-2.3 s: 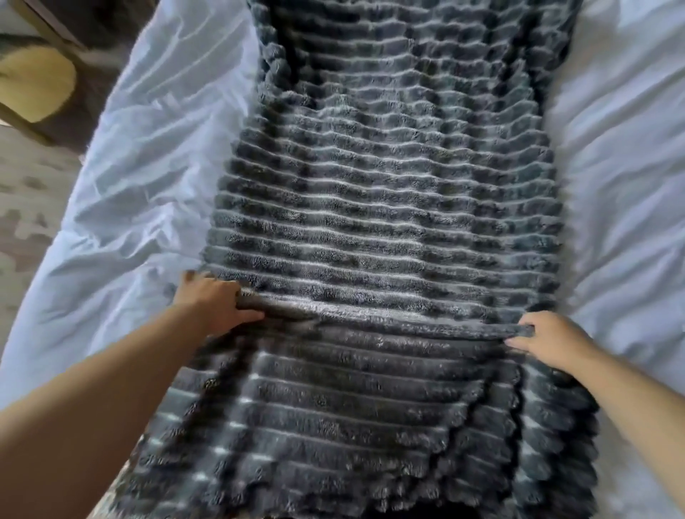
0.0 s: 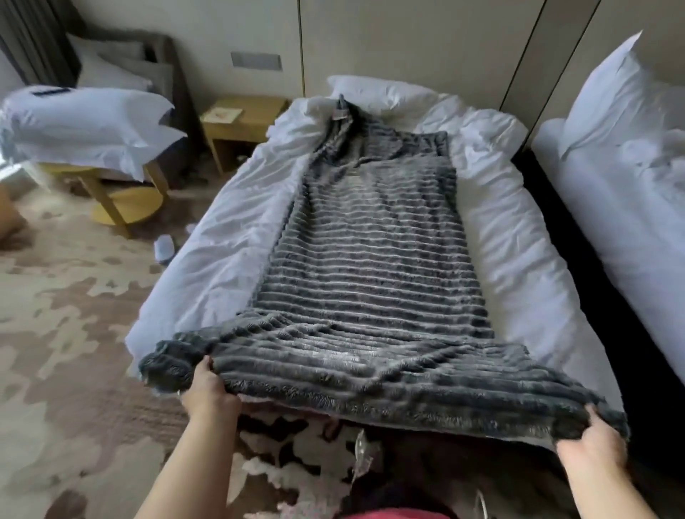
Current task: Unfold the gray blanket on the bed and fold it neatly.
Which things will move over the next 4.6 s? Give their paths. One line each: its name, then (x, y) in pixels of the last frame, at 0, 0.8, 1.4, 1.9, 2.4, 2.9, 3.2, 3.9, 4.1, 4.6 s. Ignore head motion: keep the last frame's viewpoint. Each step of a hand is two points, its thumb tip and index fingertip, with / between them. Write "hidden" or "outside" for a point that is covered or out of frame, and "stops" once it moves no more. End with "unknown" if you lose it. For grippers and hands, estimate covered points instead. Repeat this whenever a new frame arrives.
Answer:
gray ribbed blanket: hidden (365, 287) (381, 237) (377, 251) (376, 243) (343, 237) (331, 238) (338, 239) (347, 238) (370, 231)

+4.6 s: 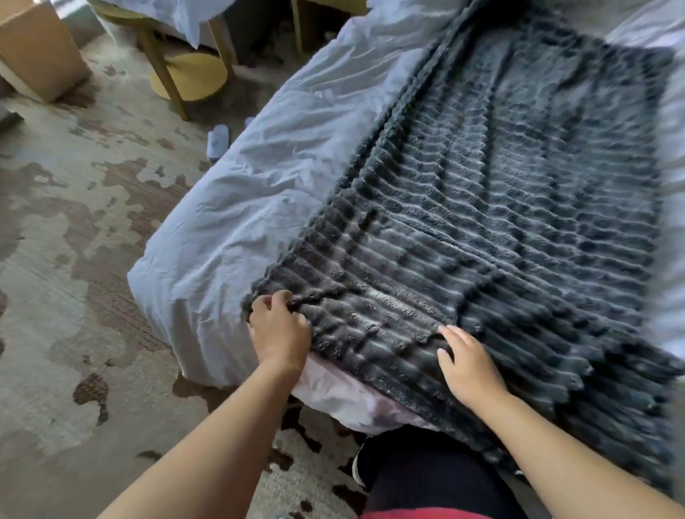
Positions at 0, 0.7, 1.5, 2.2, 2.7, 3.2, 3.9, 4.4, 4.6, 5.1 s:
gray ribbed blanket: (492, 241) (487, 278) (520, 320) outside (531, 387) (490, 263) (488, 245) (487, 259) (509, 246) (649, 210)
left hand: (293, 316)/(288, 294) (351, 346)/(332, 369) (266, 317)/(287, 304) outside (283, 266)/(261, 259) (371, 311)/(355, 291) (337, 309)/(338, 334) (343, 301)/(357, 302) (366, 271)/(363, 269) (395, 189)/(398, 171)
right hand: (439, 347)/(439, 326) (566, 467)/(532, 478) outside outside outside (560, 378)/(577, 382) (513, 380)/(518, 375) (593, 450)/(573, 465) (638, 435)/(633, 424) outside

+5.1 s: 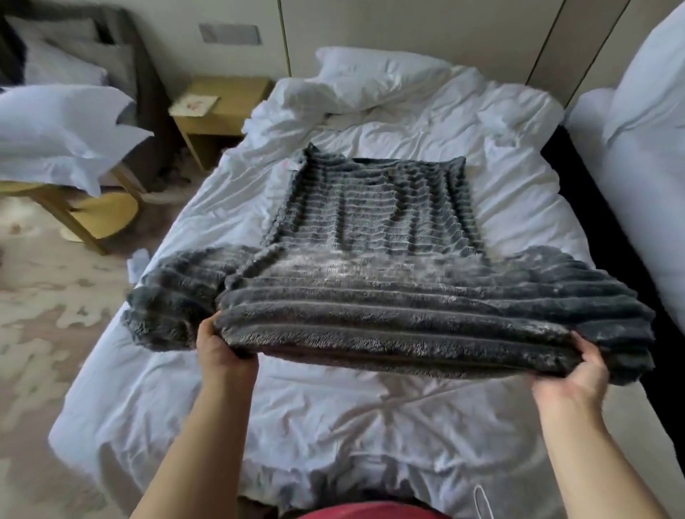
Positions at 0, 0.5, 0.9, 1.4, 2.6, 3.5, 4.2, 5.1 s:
gray ribbed blanket: (380, 278) (368, 390) outside outside (373, 320) (369, 328) (366, 347) outside
left hand: (231, 309)/(234, 294) (203, 435)/(209, 425) outside outside (295, 367)/(286, 354) (256, 380)/(267, 389) (238, 372)/(244, 363) outside/(188, 494)
right hand: (575, 330)/(568, 311) (576, 484)/(572, 463) outside outside (469, 364)/(469, 368) (498, 435)/(481, 437) (525, 411)/(515, 398) outside

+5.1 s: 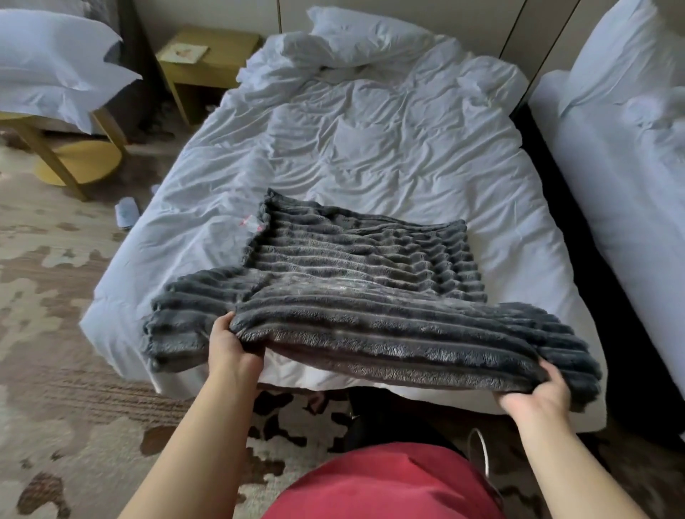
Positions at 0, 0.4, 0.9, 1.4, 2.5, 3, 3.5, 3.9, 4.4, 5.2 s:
gray ribbed blanket: (369, 310) (379, 245) (378, 228) (343, 243) (370, 243) (386, 257) (388, 243) (389, 232) (356, 218) (357, 217)
left hand: (245, 305)/(253, 299) (271, 206)/(272, 202) (311, 234)/(311, 235) (289, 207)/(279, 196) (360, 209)/(352, 197) (399, 240)/(386, 225) (438, 255)/(438, 253) (429, 254)/(429, 259) (380, 201)/(363, 202) (382, 231)/(385, 232)
right hand: (530, 353)/(523, 341) (517, 246)/(507, 248) (438, 250)/(441, 259) (334, 215)/(348, 204) (360, 226)/(363, 211) (477, 255)/(493, 255) (482, 240)/(477, 258) (472, 220)/(461, 234) (377, 209)/(370, 207) (386, 206)/(376, 204)

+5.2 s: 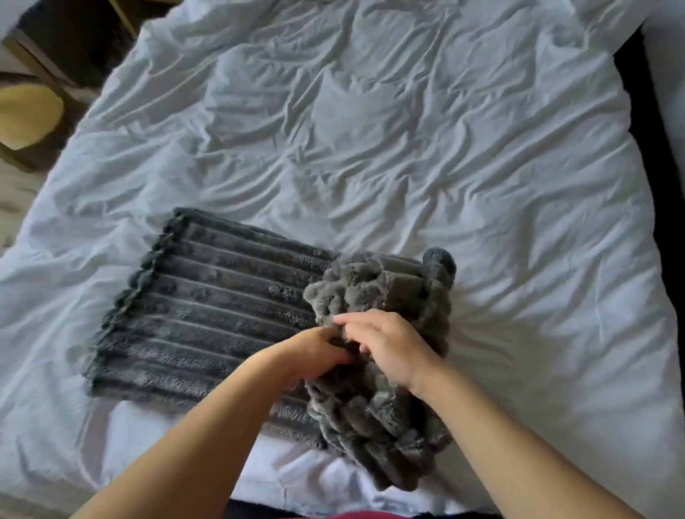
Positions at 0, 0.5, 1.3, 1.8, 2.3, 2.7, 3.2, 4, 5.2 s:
gray ribbed blanket: (294, 337) (312, 336) (358, 347) (320, 324) (251, 327) (265, 326) (266, 325) (251, 324) (257, 320)
left hand: (341, 357)/(352, 350) (397, 340)/(377, 311) (446, 361)/(447, 343) (369, 354)/(374, 360) (343, 289)/(299, 271) (346, 311)/(345, 286) (338, 320)/(292, 279) (325, 327)/(316, 293) (313, 331)/(314, 307)
right hand: (347, 329)/(330, 316) (491, 327)/(486, 328) (522, 390)/(512, 396) (413, 342)/(406, 325) (305, 322)/(289, 326) (390, 310)/(411, 279) (355, 300)/(372, 248) (309, 282)/(311, 250) (398, 299)/(394, 319)

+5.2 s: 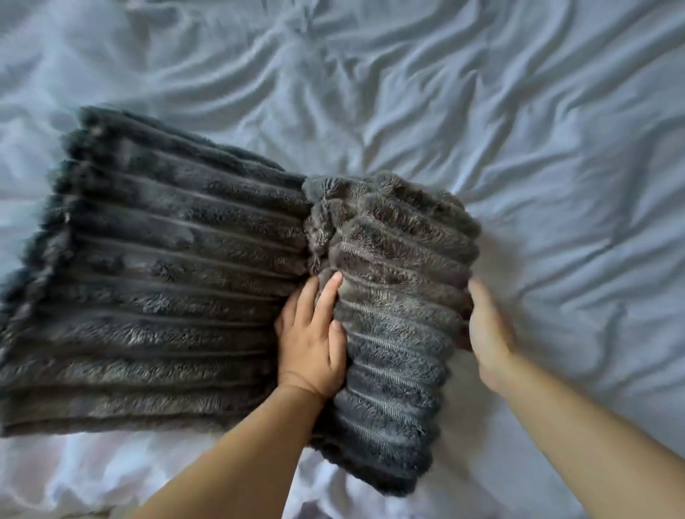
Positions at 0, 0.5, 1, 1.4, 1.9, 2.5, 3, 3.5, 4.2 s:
gray ribbed blanket: (252, 294) (93, 322) outside (13, 345) (99, 302) (127, 279) (133, 279) (133, 276) (38, 318)
right hand: (460, 270)/(445, 293) (131, 278)/(160, 263) outside outside (31, 212)/(13, 175) (66, 207)/(58, 174) (73, 209)/(66, 176) (71, 209)/(64, 176) (15, 181)/(21, 108)

